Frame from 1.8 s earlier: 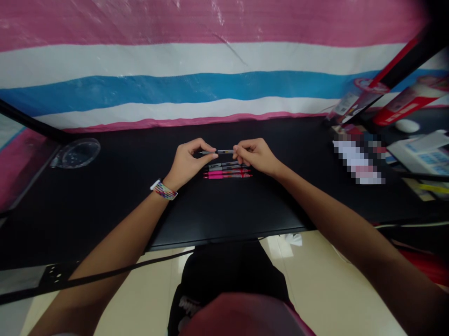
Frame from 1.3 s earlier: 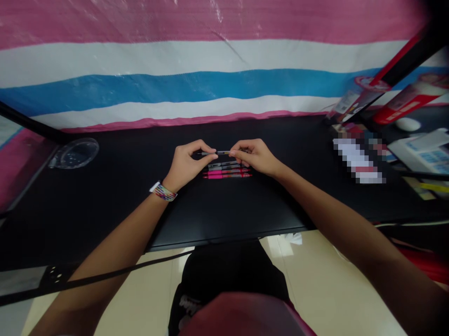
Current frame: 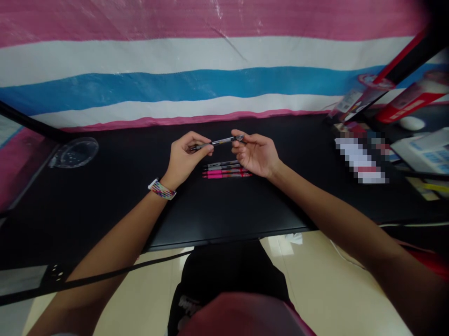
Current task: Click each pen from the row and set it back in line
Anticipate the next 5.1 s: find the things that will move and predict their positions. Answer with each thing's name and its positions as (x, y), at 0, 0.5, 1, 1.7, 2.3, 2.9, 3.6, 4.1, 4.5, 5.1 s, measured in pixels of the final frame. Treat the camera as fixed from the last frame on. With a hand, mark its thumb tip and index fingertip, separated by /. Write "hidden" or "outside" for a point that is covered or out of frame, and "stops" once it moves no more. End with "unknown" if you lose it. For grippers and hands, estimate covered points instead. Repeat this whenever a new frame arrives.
black pen with grey grip: (218, 142) (219, 141) (220, 141) (220, 142) (221, 143) (224, 151) (225, 160) stops
pink pen: (227, 175) (227, 175) (227, 175) (227, 175) (227, 175) (227, 175) (227, 175) (227, 177) (226, 185) (224, 151)
left hand: (215, 148)/(209, 144) (216, 147)/(210, 144) (217, 148)/(211, 145) (217, 147)/(210, 145) (218, 148)/(211, 146) (216, 152)/(214, 149) (216, 158)/(217, 160) (215, 156)/(217, 159) (214, 152)/(216, 157) (219, 154)/(216, 153)
right hand: (244, 136)/(231, 133) (243, 137)/(233, 131) (243, 136)/(233, 131) (243, 133)/(230, 131) (243, 132)/(233, 132) (237, 153)/(234, 152) (241, 157)/(238, 160) (232, 170)/(232, 173) (227, 186)/(226, 187) (233, 151)/(232, 147)

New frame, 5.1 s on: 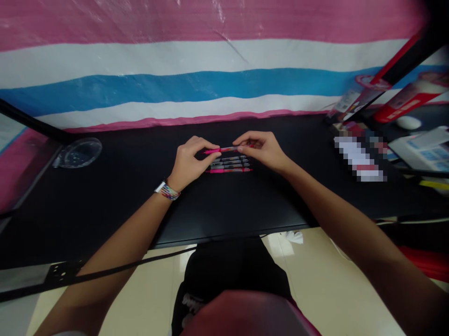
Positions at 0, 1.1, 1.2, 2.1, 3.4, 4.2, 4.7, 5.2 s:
pink pen: (227, 149) (227, 138) (227, 139) (225, 142) (226, 141) (223, 140) (226, 138) (228, 137)
left hand: (221, 153)/(218, 152) (212, 141)/(208, 145) (211, 139)/(208, 145) (205, 136)/(203, 153) (212, 144)/(212, 144) stops
right hand: (235, 150)/(234, 146) (238, 141)/(238, 135) (238, 141)/(238, 135) (238, 145)/(236, 140) (237, 142)/(235, 137) (250, 134)/(229, 134) (252, 129)/(229, 133) (253, 128)/(229, 128)

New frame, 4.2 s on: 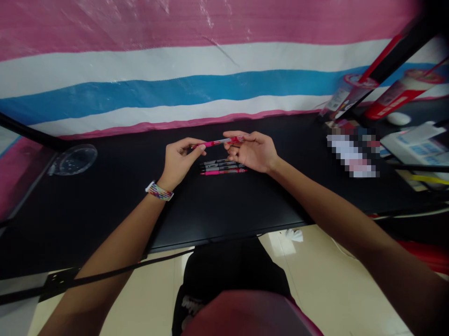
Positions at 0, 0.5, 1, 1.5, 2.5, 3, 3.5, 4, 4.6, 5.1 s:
pink pen: (217, 143) (220, 141) (222, 139) (220, 140) (220, 140) (221, 139) (222, 154) (223, 158) stops
pink pen: (222, 172) (222, 172) (222, 172) (222, 172) (222, 172) (222, 172) (222, 172) (222, 172) (223, 180) (222, 154)
left hand: (208, 145)/(206, 145) (209, 145)/(207, 143) (209, 145)/(207, 144) (209, 145)/(207, 144) (208, 146)/(207, 145) (208, 145)/(207, 146) (210, 156)/(211, 155) (210, 158)/(212, 158) (207, 154)/(211, 154) (215, 155)/(214, 156)
right hand: (243, 136)/(223, 137) (244, 131)/(223, 135) (245, 130)/(223, 131) (243, 129)/(223, 132) (243, 131)/(225, 130) (242, 129)/(223, 135) (236, 153)/(228, 153) (235, 155)/(229, 157) (222, 182)/(225, 180) (225, 152)/(225, 151)

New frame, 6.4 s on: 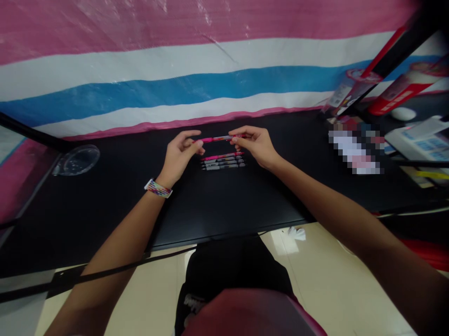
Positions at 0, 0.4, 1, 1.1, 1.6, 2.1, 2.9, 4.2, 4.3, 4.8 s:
left hand: (203, 139)/(201, 141) (191, 132)/(189, 157) (197, 135)/(191, 161) (203, 139)/(196, 153) (199, 137)/(199, 131) (205, 143)/(203, 152) (205, 142)/(203, 143) (207, 145)/(206, 143) stops
right hand: (230, 140)/(229, 135) (233, 138)/(232, 133) (229, 145)/(228, 141) (229, 144)/(228, 139) (230, 142)/(228, 137) (229, 143)/(228, 138) (241, 130)/(223, 131) (243, 127)/(223, 125) (242, 127)/(223, 125) (244, 126)/(228, 128)

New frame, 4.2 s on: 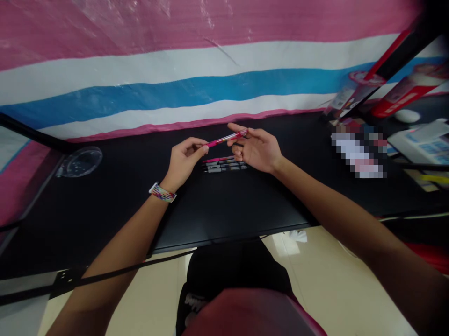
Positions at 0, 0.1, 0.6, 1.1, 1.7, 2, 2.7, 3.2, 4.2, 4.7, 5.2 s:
pink pen: (224, 139) (221, 140) (223, 139) (222, 143) (223, 155) stops
black pen with grey grip: (225, 169) (225, 169) (225, 169) (225, 169) (225, 169) (225, 169) (225, 169) (225, 169) (222, 163) (220, 148) (220, 146)
left hand: (208, 148)/(207, 146) (207, 148)/(207, 145) (209, 148)/(208, 147) (211, 151)/(209, 148) (210, 156)/(212, 158) (209, 157)/(212, 158) (205, 145)/(212, 144) (199, 143)/(208, 146) (220, 159)/(220, 160) (207, 149)/(209, 148) (209, 150)/(210, 147)
right hand: (244, 130)/(224, 128) (244, 130)/(224, 127) (246, 129)/(229, 130) (240, 133)/(229, 135) (237, 153)/(231, 154) (236, 153)/(232, 157) (235, 144)/(228, 141) (235, 144)/(228, 144) (223, 166)/(218, 165) (232, 147)/(231, 145) (233, 140)/(231, 141)

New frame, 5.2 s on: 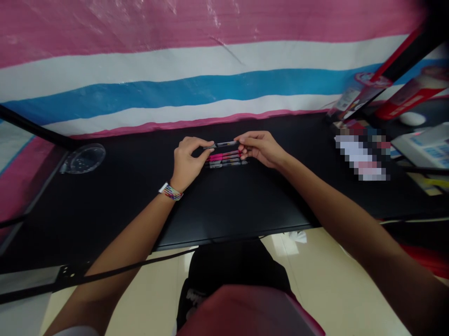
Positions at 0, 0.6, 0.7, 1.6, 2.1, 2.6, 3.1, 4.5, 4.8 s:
black pen with grey grip: (224, 145) (224, 141) (222, 142) (222, 137) (224, 135) (224, 141) (221, 140) (223, 143) (220, 139)
left hand: (213, 148)/(214, 146) (213, 144)/(210, 143) (206, 138)/(209, 146) (201, 134)/(200, 149) (200, 133)/(201, 150) (207, 140)/(209, 142) (211, 145)/(203, 130) (212, 147)/(212, 143) (210, 144)/(209, 139)
right hand: (238, 139)/(235, 140) (239, 139)/(237, 136) (239, 139)/(237, 135) (243, 135)/(242, 131) (248, 132)/(246, 129) (240, 140)/(237, 136) (240, 139)/(237, 134) (241, 140)/(235, 137) (246, 136)/(233, 134)

